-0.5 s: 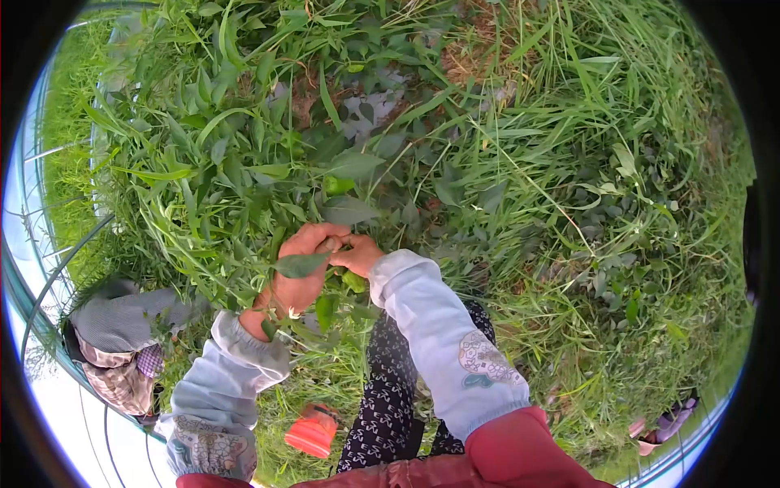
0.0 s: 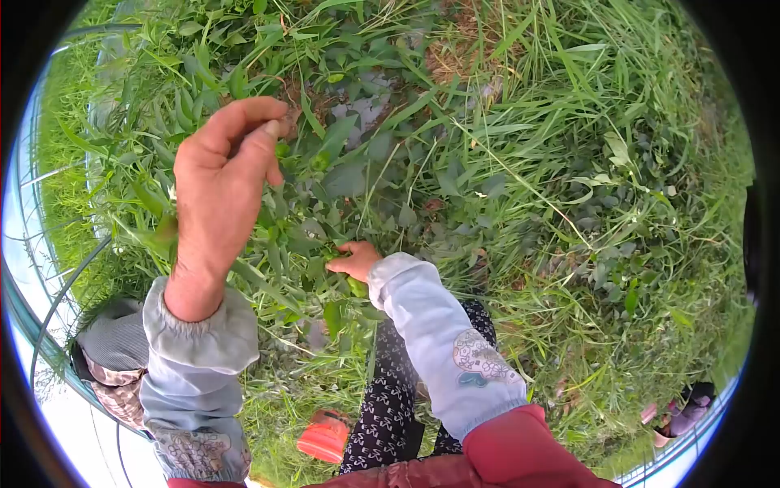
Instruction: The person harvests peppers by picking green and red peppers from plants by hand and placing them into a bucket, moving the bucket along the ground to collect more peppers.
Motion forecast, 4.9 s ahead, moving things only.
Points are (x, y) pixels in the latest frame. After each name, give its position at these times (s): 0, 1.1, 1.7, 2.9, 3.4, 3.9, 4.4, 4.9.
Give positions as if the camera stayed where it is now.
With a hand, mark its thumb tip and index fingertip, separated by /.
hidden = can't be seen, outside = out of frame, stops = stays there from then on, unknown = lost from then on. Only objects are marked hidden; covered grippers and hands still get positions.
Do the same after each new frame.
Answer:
large handful of green peppers: (356, 284) hidden (338, 304) (339, 302) (338, 300) (340, 300) (345, 301) (368, 304)
small handful of green peppers: hidden hidden (236, 188) (166, 183) hidden hidden hidden (301, 268)
left hand: (288, 135)/(298, 123) (319, 335)/(322, 323) (261, 190)/(257, 188) (194, 174)/(197, 178) (220, 199)/(219, 196) (204, 169)/(205, 168) (207, 177)/(209, 180) (310, 273)/(314, 263)
right hand: (327, 267)/(336, 252) (293, 299)/(282, 276) (335, 317)/(323, 295) (336, 315)/(326, 293) (336, 315)/(326, 293) (335, 313)/(324, 289) (341, 316)/(334, 292) (355, 312)/(343, 293)

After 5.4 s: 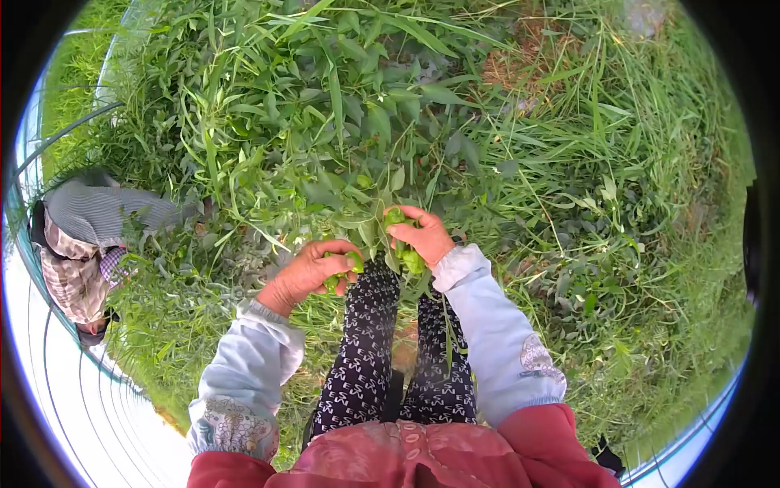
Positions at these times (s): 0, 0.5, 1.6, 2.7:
large handful of green peppers: (402, 242) (455, 310) (212, 378) (221, 413)
small handful of green peppers: (345, 270) (315, 367) (224, 404) (231, 413)
left hand: (351, 262)/(359, 260) (312, 355)/(328, 346) (217, 400)/(220, 391) (228, 418)/(230, 412)
right hand: (392, 230)/(387, 214) (454, 288)/(441, 266) (200, 365)/(201, 362) (216, 412)/(220, 408)

